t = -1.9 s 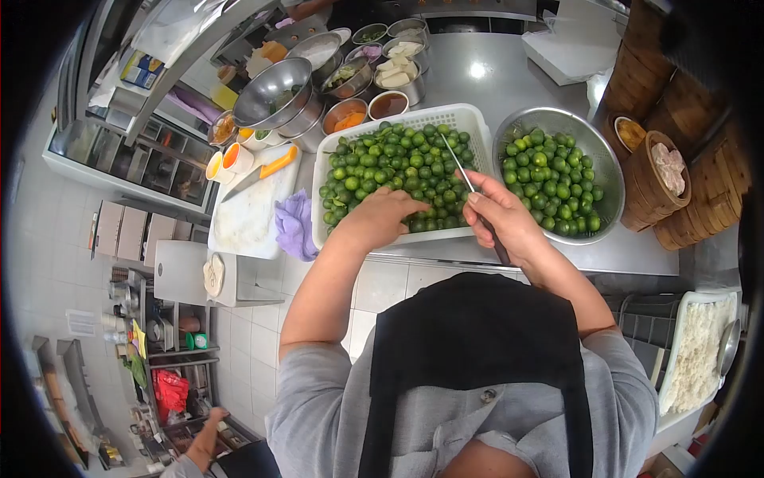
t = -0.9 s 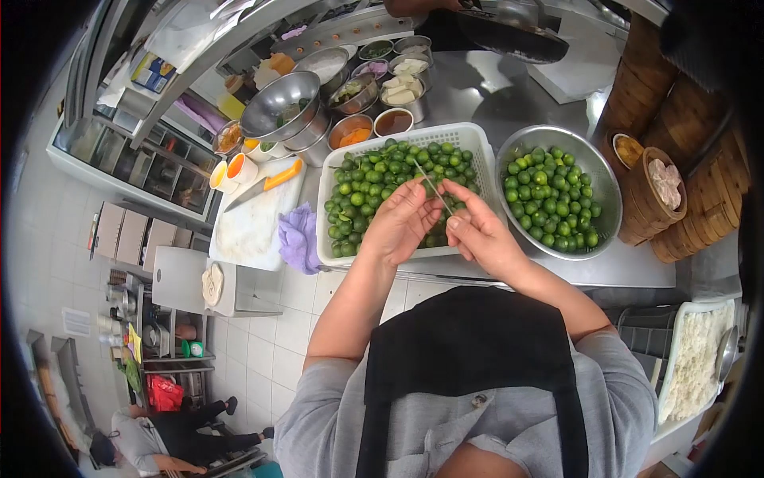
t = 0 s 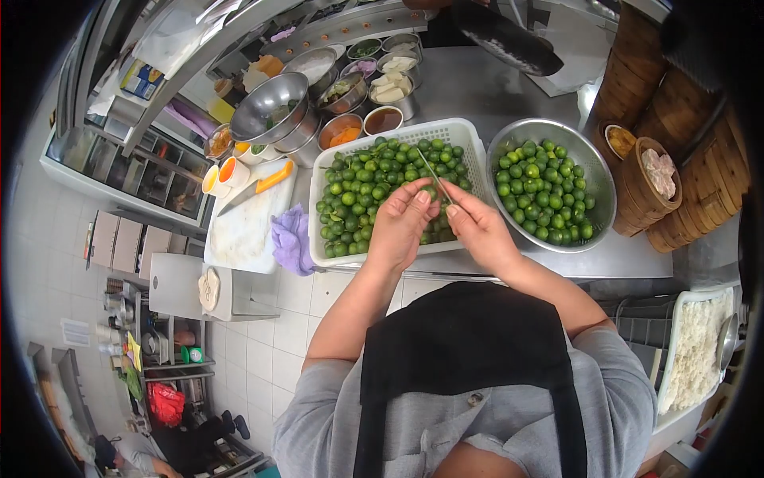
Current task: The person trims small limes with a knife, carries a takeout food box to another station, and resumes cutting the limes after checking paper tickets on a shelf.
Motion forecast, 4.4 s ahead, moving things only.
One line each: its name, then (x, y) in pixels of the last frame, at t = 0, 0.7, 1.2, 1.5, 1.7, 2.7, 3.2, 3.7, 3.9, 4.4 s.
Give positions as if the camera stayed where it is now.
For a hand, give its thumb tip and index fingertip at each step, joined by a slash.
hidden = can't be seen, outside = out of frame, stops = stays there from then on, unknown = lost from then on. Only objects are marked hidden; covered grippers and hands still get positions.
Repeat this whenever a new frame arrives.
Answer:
small knife with dark brown handle: (448, 197) (444, 203) (478, 275) (471, 213) (477, 197) (440, 206) (448, 195) (446, 200) (453, 215) hidden
small green lime: (429, 192) (421, 193) (505, 164) hidden hidden hidden hidden hidden hidden hidden
small green lime: hidden hidden hidden hidden hidden (429, 187) (425, 185) (422, 184) (395, 168) (527, 150)
left hand: (424, 191)/(429, 178) (421, 195)/(414, 184) (505, 177)/(510, 147) (453, 149)/(452, 136) (433, 222)/(440, 204) (421, 187)/(429, 178) (420, 185)/(420, 174) (420, 188)/(412, 179) (392, 166)/(384, 157) (530, 162)/(532, 138)
right hand: (448, 209)/(442, 176) (445, 208)/(431, 185) (448, 230)/(440, 207) (477, 210)/(468, 191) (475, 198)/(467, 177) (438, 213)/(434, 180) (446, 199)/(436, 177) (448, 202)/(436, 178) (453, 199)/(442, 184) (442, 204)/(437, 194)

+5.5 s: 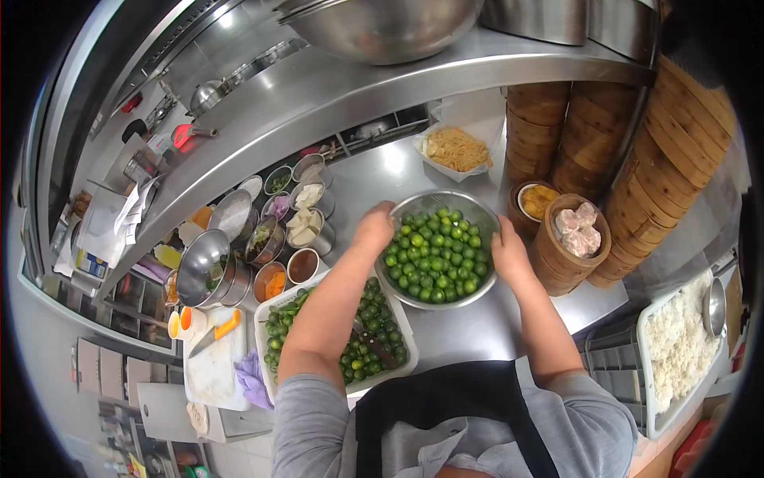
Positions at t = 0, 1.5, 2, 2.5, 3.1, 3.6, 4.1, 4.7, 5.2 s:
metal colander of limes: (439, 251) (370, 213) stops
white takeout box for noodles: (458, 146) hidden (455, 166) (467, 233) (493, 299) (498, 299) (497, 302) (499, 305) (509, 313)
left hand: (390, 212)/(392, 200) (454, 161)/(454, 169) (449, 192)/(448, 195) (447, 268)/(442, 273) (476, 338)/(470, 338) (503, 328)/(496, 333) (438, 291)/(431, 292) (447, 266)/(445, 258) (547, 292)/(549, 292)
right hand: (497, 231)/(502, 211) (488, 138)/(492, 142) (490, 151)/(490, 160) (506, 241)/(503, 252) (540, 312)/(533, 316) (552, 315)/(544, 313) (542, 324)/(547, 317) (539, 334)/(544, 337) (537, 344)/(539, 351)

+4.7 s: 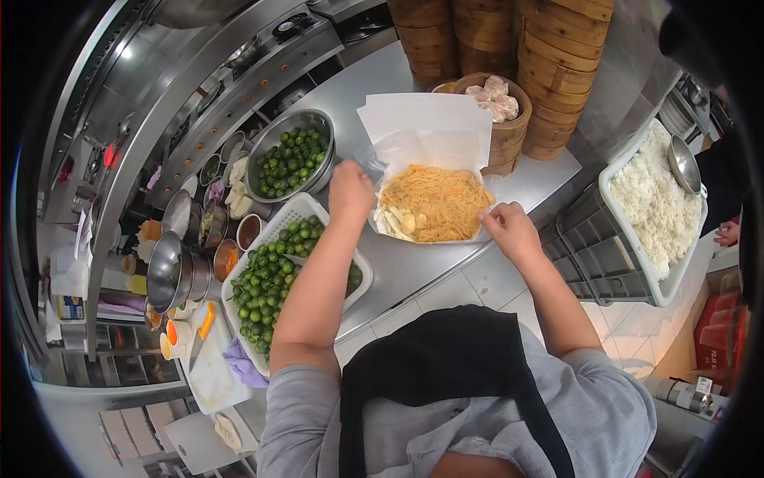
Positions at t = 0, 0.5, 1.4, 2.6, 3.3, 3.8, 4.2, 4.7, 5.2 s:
white takeout box for noodles: (433, 196) (447, 201) (450, 201) (436, 195) (426, 197) (426, 203) (430, 197) (433, 192) (445, 210)
left hand: (372, 177)/(368, 171) (481, 171)/(484, 171) (475, 172)/(480, 169) (434, 134)/(431, 132) (371, 199)/(355, 198) (374, 216)/(367, 216) (379, 201)/(380, 193) (389, 214)/(407, 202) (411, 242)/(423, 228)
right hand: (488, 213)/(497, 217) (491, 226)/(497, 234) (480, 233)/(492, 230) (485, 233)/(490, 237) (466, 208)/(468, 205) (383, 156)/(377, 156) (485, 149)/(472, 139) (480, 216)/(470, 205) (500, 223)/(486, 219)

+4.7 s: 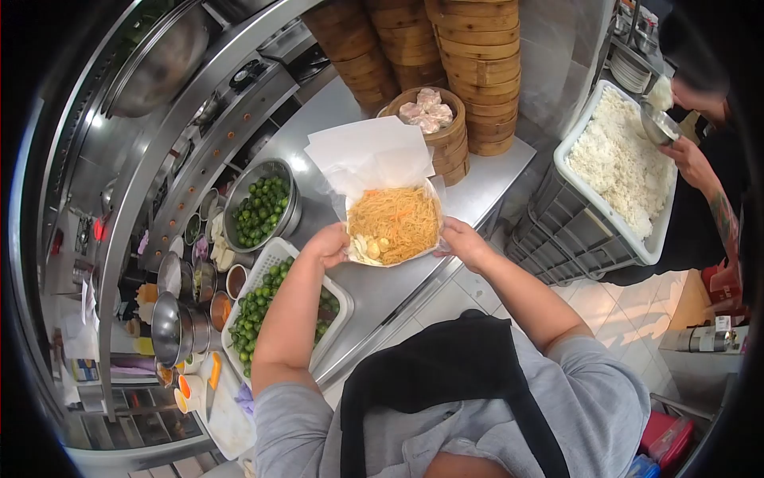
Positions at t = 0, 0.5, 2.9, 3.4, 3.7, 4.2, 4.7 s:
white takeout box for noodles: (390, 213) (405, 227) hidden hidden hidden hidden hidden
left hand: (355, 242)/(369, 227) (379, 264)/(388, 248) unknown
right hand: (437, 225)/(428, 216) (459, 227)/(446, 226) unknown

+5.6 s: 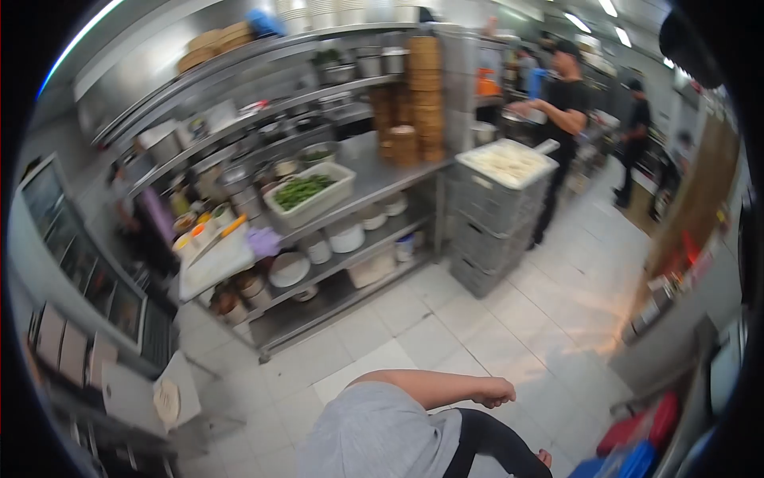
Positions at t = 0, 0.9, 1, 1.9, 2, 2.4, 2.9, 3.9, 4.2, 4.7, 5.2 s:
left hand: (512, 397)/(513, 399) (431, 281)/(434, 290) (430, 281)/(431, 287) (281, 147)/(265, 140) (277, 143)/(258, 137) (274, 153)/(254, 147) (272, 153)/(254, 148) (291, 207)/(290, 207) (299, 201)/(297, 203) (307, 189)/(307, 187) (313, 195)/(313, 194)
right hand: (542, 449)/(537, 449) (493, 290)/(498, 295) (491, 293)/(495, 297) (425, 272)/(427, 275) (417, 267)/(420, 269) (393, 251)/(396, 253) (386, 253)/(390, 254) (328, 201)/(328, 197) (330, 198)/(329, 194) (330, 189)/(327, 190) (323, 191)/(319, 190)

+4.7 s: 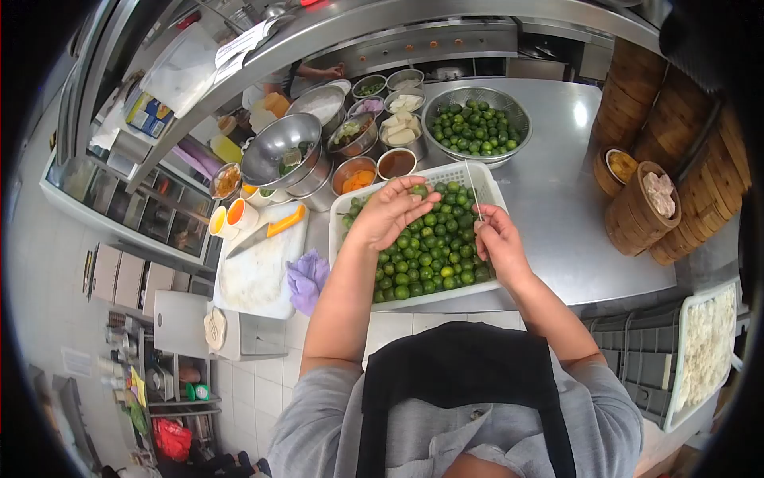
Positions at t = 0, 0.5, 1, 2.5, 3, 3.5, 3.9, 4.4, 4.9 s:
small knife with dark brown handle: (479, 213) (453, 228) (418, 235) (434, 226) (453, 232) (478, 224) (465, 209) (451, 219) (457, 209)
small green lime: (418, 191) (426, 220) (411, 227) (425, 217) (398, 206) hidden hidden hidden hidden
small green lime: hidden hidden hidden hidden hidden hidden (437, 185) (438, 206) (433, 203)
left hand: (418, 190)/(423, 175) (426, 219)/(431, 207) (410, 226)/(415, 216) (422, 220)/(418, 209) (405, 200)/(400, 190) (429, 165)/(417, 150) (438, 186)/(429, 177) (435, 208)/(437, 194) (432, 209)/(431, 191)
right hand: (478, 220)/(474, 207) (457, 231)/(452, 208) (423, 243)/(415, 219) (441, 230)/(429, 214) (449, 223)/(439, 229) (466, 208)/(456, 201) (464, 208)/(454, 197) (453, 227)/(444, 196) (459, 212)/(446, 195)

